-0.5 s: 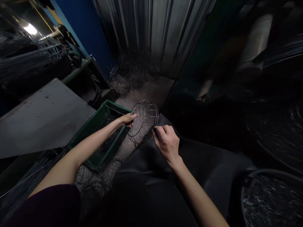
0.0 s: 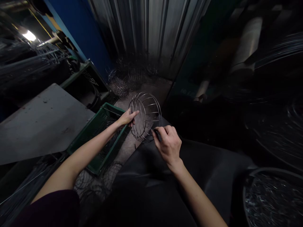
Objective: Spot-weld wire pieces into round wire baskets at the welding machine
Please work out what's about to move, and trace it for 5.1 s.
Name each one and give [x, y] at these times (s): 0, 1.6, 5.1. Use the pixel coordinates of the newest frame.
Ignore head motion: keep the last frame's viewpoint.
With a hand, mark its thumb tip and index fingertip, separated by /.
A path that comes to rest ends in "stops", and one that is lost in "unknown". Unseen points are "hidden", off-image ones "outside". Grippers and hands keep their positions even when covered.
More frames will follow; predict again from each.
round wire basket: [145, 117] [135, 113] hidden
left hand: [140, 111]/[135, 114] [166, 100]/[152, 99] [117, 133]/[116, 132]
right hand: [155, 130]/[156, 131] [193, 135]/[190, 135] unknown

